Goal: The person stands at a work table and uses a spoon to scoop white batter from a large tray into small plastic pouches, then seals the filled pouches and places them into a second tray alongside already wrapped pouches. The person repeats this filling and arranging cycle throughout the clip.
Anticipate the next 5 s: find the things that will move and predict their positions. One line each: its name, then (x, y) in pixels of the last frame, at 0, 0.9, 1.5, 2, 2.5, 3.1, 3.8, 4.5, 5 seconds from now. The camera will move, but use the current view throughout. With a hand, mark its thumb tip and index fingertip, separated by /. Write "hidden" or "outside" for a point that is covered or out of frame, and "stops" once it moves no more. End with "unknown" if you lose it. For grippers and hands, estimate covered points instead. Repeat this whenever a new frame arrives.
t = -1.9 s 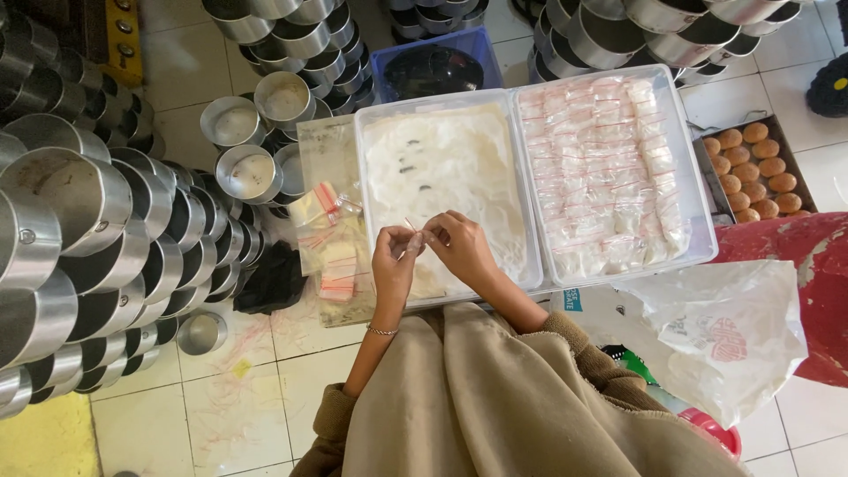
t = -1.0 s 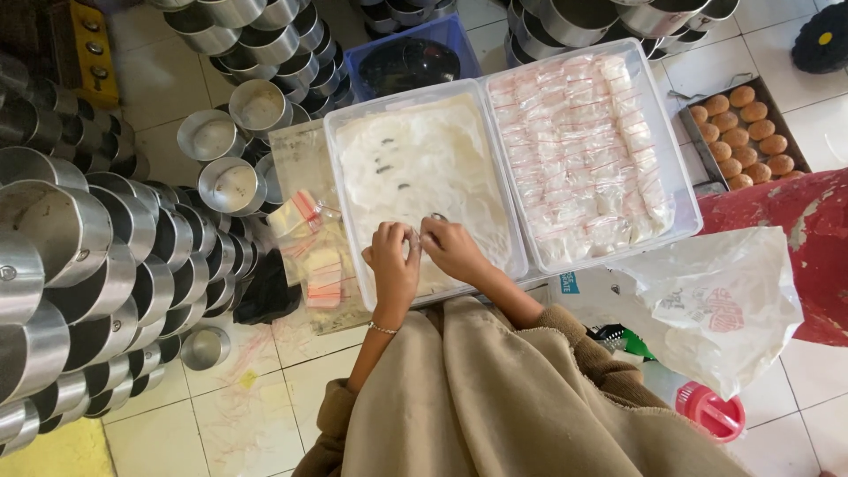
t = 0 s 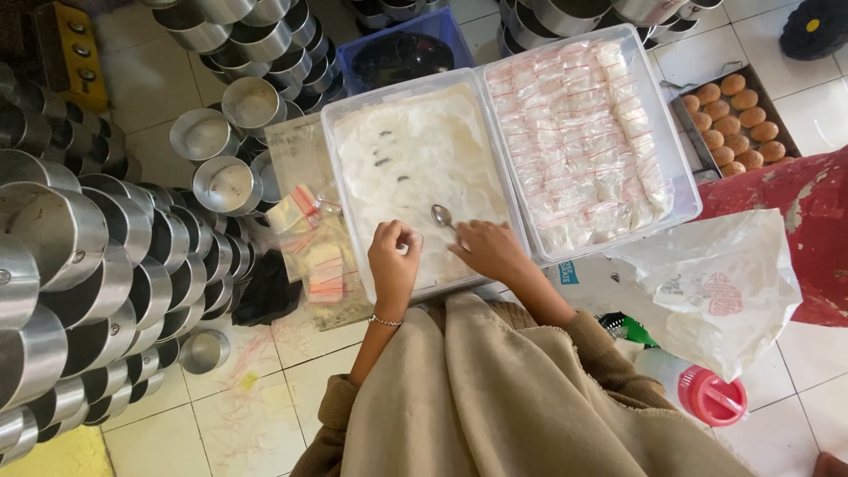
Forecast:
metal spoon: (450, 225) (472, 175) (457, 147) (444, 161) (437, 174) (415, 164) (401, 167) (479, 177) (474, 162)
small clear zip pouch: (408, 245) (383, 239) (384, 231) (378, 209) (389, 198) (392, 186) (392, 186) (397, 200) (393, 197)
left hand: (416, 233)/(411, 237) (381, 233)/(376, 234) (381, 223)/(373, 229) (373, 201)/(370, 205) (387, 187)/(382, 193) (391, 177)/(384, 178) (392, 174)/(386, 174) (395, 188)/(389, 189) (392, 189)/(386, 192)
right hand: (452, 246)/(463, 239) (497, 175)/(488, 172) (486, 144)/(477, 147) (493, 146)/(478, 154) (485, 146)/(471, 156) (427, 133)/(429, 143) (406, 159)/(404, 152) (480, 185)/(486, 183) (514, 166)/(502, 169)

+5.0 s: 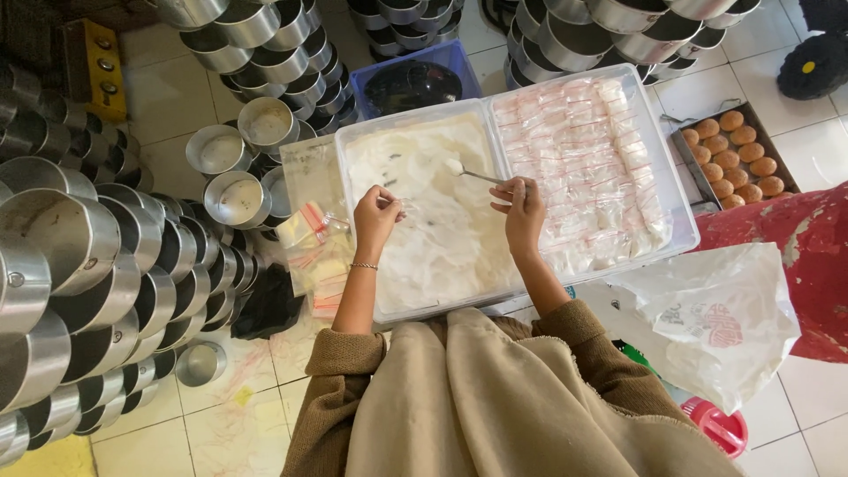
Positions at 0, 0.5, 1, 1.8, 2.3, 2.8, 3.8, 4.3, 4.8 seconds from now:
metal spoon: (480, 176) (470, 184) (446, 188) (427, 190) (465, 261) (475, 241) stops
small clear zip pouch: (400, 208) (402, 205) (404, 205) (397, 206) (400, 217) (449, 224) (492, 232) (510, 232) (593, 223)
left hand: (399, 200)/(394, 203) (398, 197)/(394, 202) (400, 198)/(397, 202) (393, 198)/(389, 197) (395, 205)/(392, 208) (436, 214)/(434, 222) (478, 222)/(474, 221) (492, 220)/(490, 221) (571, 212)/(574, 209)
right hand: (519, 182)/(508, 183) (527, 181)/(510, 186) (494, 167)/(482, 176) (445, 206)/(443, 200) (495, 271)/(495, 273) (463, 228)/(465, 220) (493, 218)/(492, 215) (509, 220)/(508, 216) (611, 215)/(607, 213)

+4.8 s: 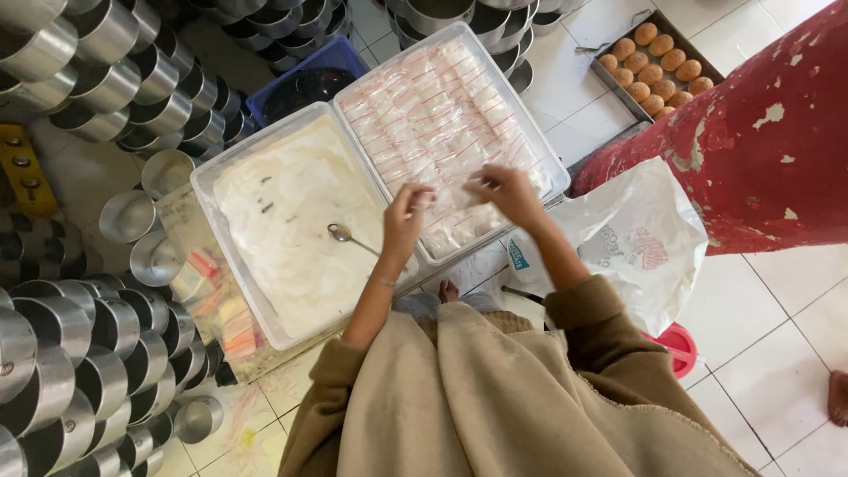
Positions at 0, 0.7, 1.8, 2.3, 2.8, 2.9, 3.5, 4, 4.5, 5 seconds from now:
small clear zip pouch: (449, 200) (490, 188) (483, 184) (457, 211) hidden hidden hidden hidden hidden hidden
small clear zip pouch: hidden hidden hidden hidden hidden hidden (254, 327) (244, 329) (253, 315) (271, 295)
left hand: (427, 195)/(432, 191) (478, 209)/(481, 189) (461, 199)/(470, 181) (372, 208)/(373, 196) (231, 307)/(228, 300) (229, 316)/(227, 311) (239, 335)/(231, 333) (238, 328)/(226, 325) (257, 318)/(223, 317) (260, 297)/(259, 296)
right hand: (470, 186)/(470, 183) (496, 183)/(508, 177) (494, 182)/(500, 170) (410, 183)/(414, 177) (264, 291)/(267, 286) (260, 297)/(261, 295) (253, 294)/(227, 300) (252, 311)/(246, 301) (227, 294)/(227, 287) (234, 272)/(237, 259)

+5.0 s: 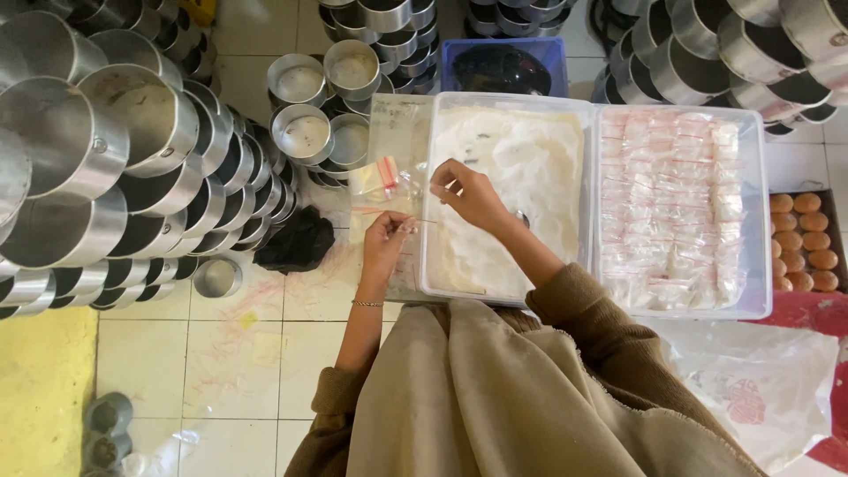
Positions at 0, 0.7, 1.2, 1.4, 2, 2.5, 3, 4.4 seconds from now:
metal spoon: (523, 223) (523, 223) (523, 223) (523, 223) (523, 223) (512, 236) (508, 232) (513, 215)
small clear zip pouch: (419, 228) (464, 231) (499, 222) (493, 237) (497, 239) (474, 234) (459, 234) (434, 221)
left hand: (411, 223)/(410, 221) (464, 226)/(459, 223) (484, 230)/(484, 228) (487, 231)/(487, 235) (503, 232)/(505, 227) (475, 225)/(471, 224) (457, 225)/(451, 225) (428, 211)/(420, 216)
right hand: (430, 192)/(436, 181) (478, 229)/(480, 224) (493, 237)/(500, 234) (496, 240)/(503, 239) (505, 237)/(514, 236) (525, 263)/(536, 261) (531, 259)/(536, 254) (539, 198)/(522, 208)

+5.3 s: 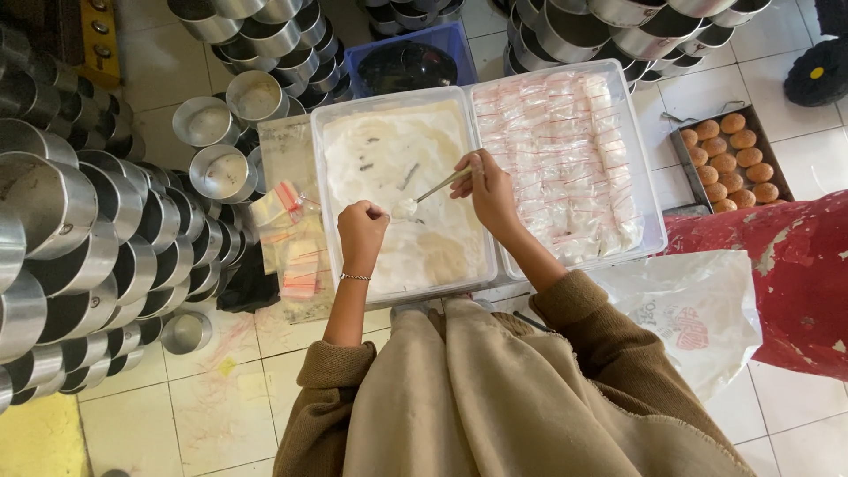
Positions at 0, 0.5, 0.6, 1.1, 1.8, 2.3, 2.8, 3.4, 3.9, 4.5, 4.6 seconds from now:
metal spoon: (439, 187) (414, 187) (406, 191) (368, 206) (437, 226) (450, 199) (445, 188) (404, 196) (428, 191) (429, 258) (429, 258)
small clear zip pouch: (391, 219) (388, 217) (386, 218) (379, 217) (365, 219) (379, 223) (392, 224) (389, 217) (382, 214) (409, 226) (413, 225)
left hand: (385, 215)/(381, 215) (381, 211)/(380, 213) (381, 209)/(378, 211) (379, 209)/(372, 212) (363, 213)/(355, 214) (374, 216)/(368, 217) (386, 218)/(381, 217) (382, 209)/(379, 211) (372, 207)/(370, 207) (391, 211)/(391, 215) (400, 212)/(400, 217)
right hand: (477, 154)/(462, 170) (435, 156)/(431, 166) (423, 168)/(420, 169) (383, 202)/(380, 200) (457, 197)/(449, 211) (490, 165)/(476, 181) (487, 153)/(472, 167) (418, 174)/(418, 177) (444, 189)/(438, 193) (430, 235)/(432, 222) (425, 228)/(426, 215)

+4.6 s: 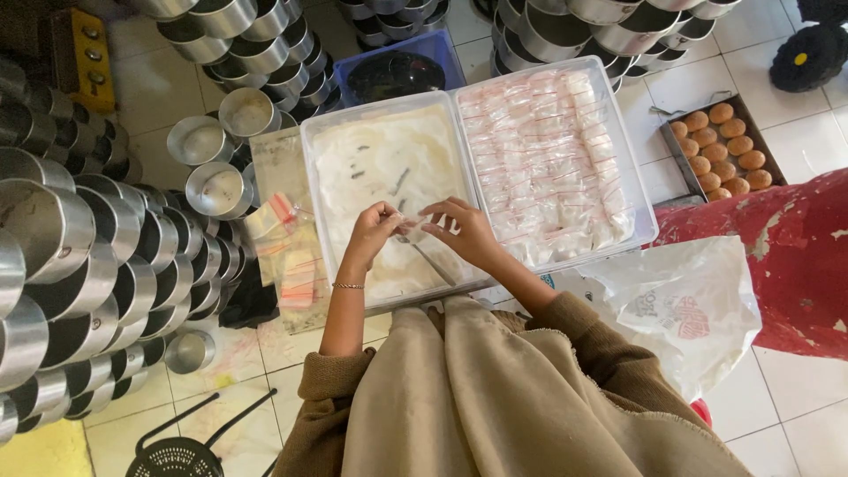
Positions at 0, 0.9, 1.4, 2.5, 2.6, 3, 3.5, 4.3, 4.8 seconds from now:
small clear zip pouch: (413, 225) (430, 229) (469, 229) (581, 231) (581, 229) (577, 231) (565, 242) hidden hidden
left hand: (400, 214)/(400, 219) (427, 226)/(426, 225) (472, 224)/(466, 226) (558, 238)/(566, 233) (558, 241)/(571, 230) (558, 241)/(569, 233) (551, 250)/(560, 248) (387, 231)/(391, 227) (311, 279)/(308, 273)
right hand: (426, 227)/(425, 214) (442, 219)/(445, 218) (481, 224)/(490, 226) (602, 228)/(606, 222) (597, 227)/(600, 219) (587, 223)/(593, 211) (576, 243)/(577, 234) (489, 234)/(487, 230) (364, 252)/(354, 255)

